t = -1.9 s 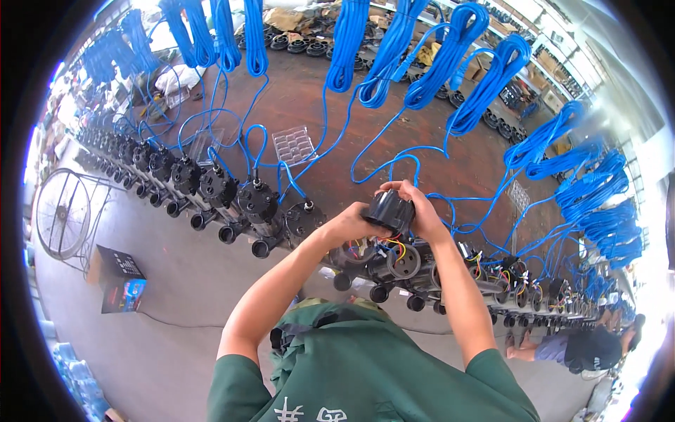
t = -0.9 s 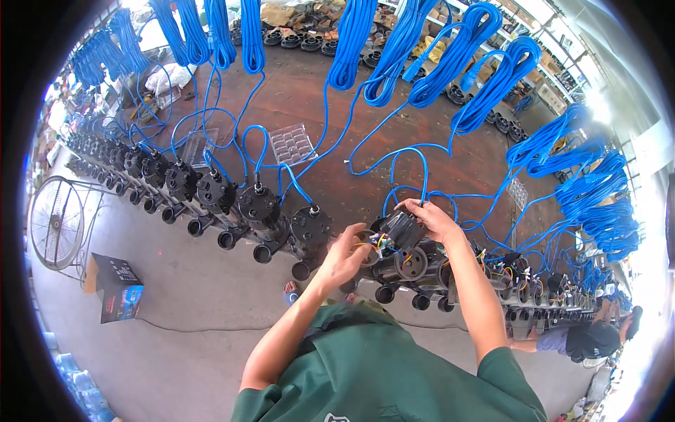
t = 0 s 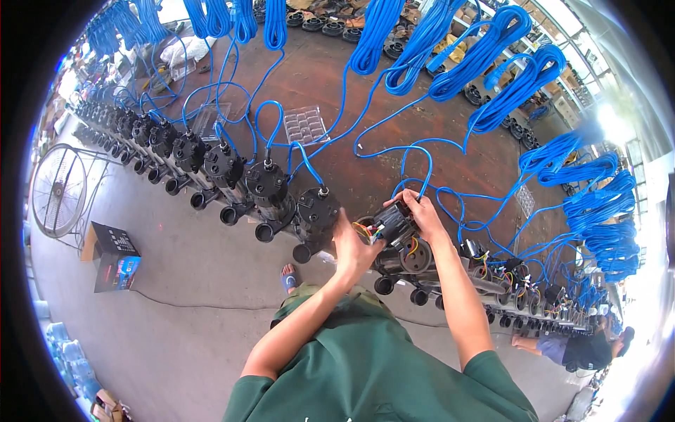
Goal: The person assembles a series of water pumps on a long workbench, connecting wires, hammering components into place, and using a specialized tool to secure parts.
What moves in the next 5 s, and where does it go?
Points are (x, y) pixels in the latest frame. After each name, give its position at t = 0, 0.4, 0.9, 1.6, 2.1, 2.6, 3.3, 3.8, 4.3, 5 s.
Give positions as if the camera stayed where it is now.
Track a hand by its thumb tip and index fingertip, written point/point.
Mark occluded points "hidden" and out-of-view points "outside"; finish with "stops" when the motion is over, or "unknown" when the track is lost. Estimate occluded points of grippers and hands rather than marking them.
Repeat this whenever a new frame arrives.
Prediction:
black pump cap with blue cable: (393, 223) (391, 225) (388, 221) (390, 224) (382, 230) (377, 235) (365, 234) (370, 234) stops
left hand: (381, 242)/(348, 211) (377, 243)/(360, 208) (377, 239)/(365, 203) (378, 233)/(364, 210) (376, 260)/(355, 218) (376, 262)/(356, 218) (362, 280)/(341, 274) (358, 286)/(348, 280) (352, 288)/(343, 281) (384, 260)/(366, 213)
right hand: (404, 191)/(395, 201) (399, 190)/(392, 202) (402, 184)/(391, 196) (397, 187)/(391, 200) (395, 192)/(387, 204) (378, 204)/(377, 210) (365, 207)/(369, 212) (359, 213)/(370, 219) (358, 213)/(370, 218) (434, 234)/(434, 218)

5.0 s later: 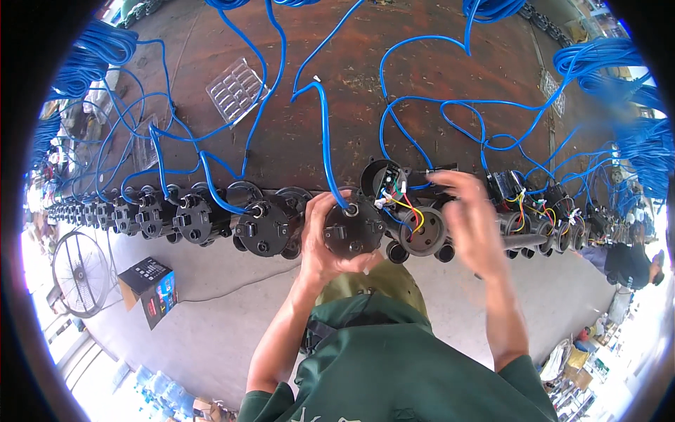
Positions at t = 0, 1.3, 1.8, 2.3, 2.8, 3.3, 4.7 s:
steel hammer with dark handle: hidden (391, 281) (403, 293) (361, 256) (439, 248) (355, 234) (442, 278)
left hand: (379, 255)/(340, 192) (374, 263)/(334, 196) (375, 260)/(330, 195) (385, 238)/(346, 190) (388, 235)/(352, 186) (383, 237)/(346, 186) (354, 257)/(325, 230)
right hand: (444, 206)/(440, 179) (404, 289)/(406, 274) (413, 303)/(417, 284) (375, 272)/(391, 251) (425, 255)/(431, 233) (361, 252)/(381, 239) (426, 284)/(431, 282)

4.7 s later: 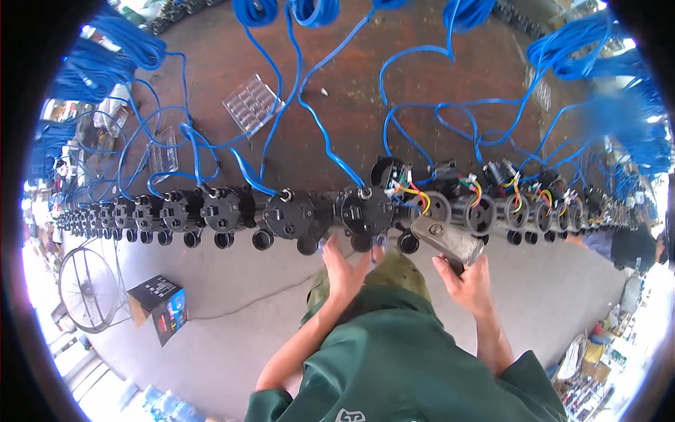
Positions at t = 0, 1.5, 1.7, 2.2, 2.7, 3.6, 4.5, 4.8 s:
black pump cap with blue cable: (388, 173) (388, 173) (388, 173) (388, 173) (386, 173) (434, 179) (460, 170) (445, 185)
steel hammer with dark handle: (449, 246) (409, 279) (418, 273) (512, 254) (520, 210) (533, 212) stops
left hand: (367, 252)/(338, 229) (365, 260)/(361, 249) (366, 247)/(360, 243) (356, 229)/(352, 239) (425, 174)/(404, 150) (455, 207)/(478, 185) (451, 208)/(431, 194) (434, 215)/(421, 177)
right hand: (436, 257)/(441, 256) (415, 284)/(423, 276) (414, 285)/(423, 278) (517, 261)/(525, 253) (525, 220)/(533, 207) (439, 147)/(439, 169) (454, 137)/(448, 146) (447, 147)/(441, 157)

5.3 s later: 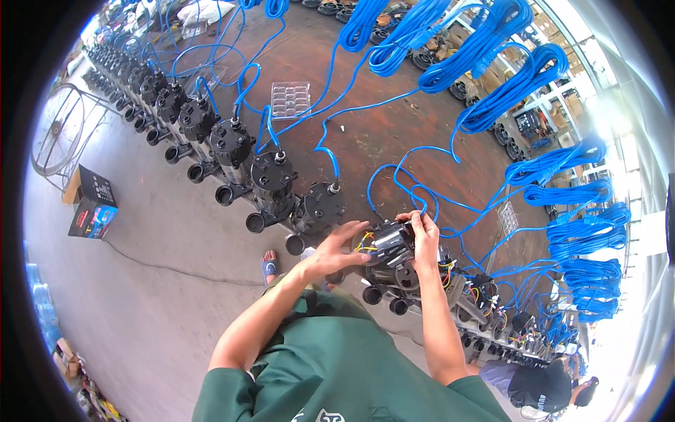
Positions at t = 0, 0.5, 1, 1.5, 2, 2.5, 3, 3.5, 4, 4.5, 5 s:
black pump cap with blue cable: (392, 242) (400, 240) (386, 243) (374, 244) (374, 246) (366, 243) (362, 248) stops
steel hammer with dark handle: (461, 295) (461, 295) (461, 295) (461, 295) (461, 295) (461, 295) (461, 295) (461, 295) (449, 305) (410, 296) (405, 272)
left hand: (366, 260)/(366, 223) (373, 245)/(365, 212) (372, 272)/(362, 227) (357, 269)/(346, 234) (359, 269)/(349, 229) (357, 253)/(355, 219) (322, 274)/(333, 245) (370, 251)/(368, 223) (371, 271)/(371, 220) (362, 274)/(370, 224) (364, 272)/(370, 225)
right hand: (415, 212)/(402, 216) (420, 213)/(410, 216) (413, 216)/(402, 218) (388, 223)/(382, 223) (391, 222)/(386, 222) (375, 225)/(374, 220) (371, 230)/(373, 227) (461, 272)/(463, 257) (453, 317)/(465, 309) (403, 302)/(392, 307) (401, 284)/(409, 283)

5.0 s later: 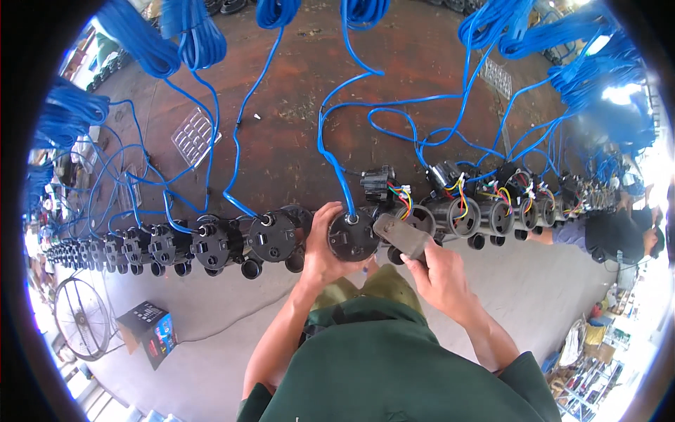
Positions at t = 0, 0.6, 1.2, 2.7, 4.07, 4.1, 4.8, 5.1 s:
steel hammer with dark handle: (405, 239) (402, 240) (360, 240) (424, 252) (431, 271) (432, 266) (447, 248) (429, 265)
left hand: (367, 256)/(340, 208) (370, 251)/(339, 204) (375, 250)/(347, 202) (363, 259)/(343, 253) (364, 273)/(356, 258) (365, 273)/(357, 258) (358, 254)/(353, 248) (357, 248)/(349, 253)
right hand: (406, 258)/(415, 250) (399, 263)/(403, 244) (368, 249)/(389, 247) (416, 273)/(422, 266) (418, 284)/(420, 277) (420, 282)/(421, 275) (429, 269)/(432, 275) (416, 280)/(420, 291)

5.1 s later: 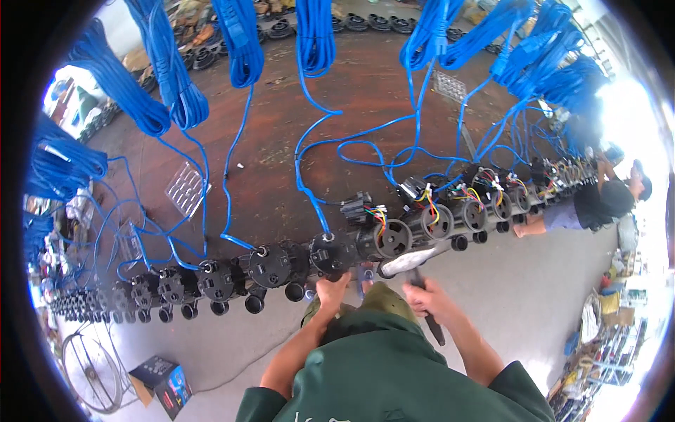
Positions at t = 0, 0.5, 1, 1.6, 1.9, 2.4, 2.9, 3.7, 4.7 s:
black pump cap with blue cable: (358, 209) (358, 209) (337, 206) (407, 199) (411, 187) (416, 190) (423, 188) (405, 202) (404, 203)
steel hammer with dark handle: (410, 267) (498, 213) (506, 218) (506, 218) (506, 218) (506, 218) hidden hidden hidden
left hand: (349, 272)/(343, 278) (375, 280)/(367, 281) (333, 208)/(325, 212) (389, 218)/(402, 182) (396, 209)/(381, 179) (403, 214)/(393, 176) (430, 226)/(411, 235) (407, 239)/(394, 222) (390, 226)/(370, 194)
right hand: (405, 286)/(411, 296) (493, 226)/(499, 216) (492, 213)/(492, 195) (400, 168)/(394, 192) (408, 162)/(397, 175) (408, 163)/(400, 173) (408, 151)/(405, 173) (396, 161)/(392, 180) (392, 162)/(388, 181)

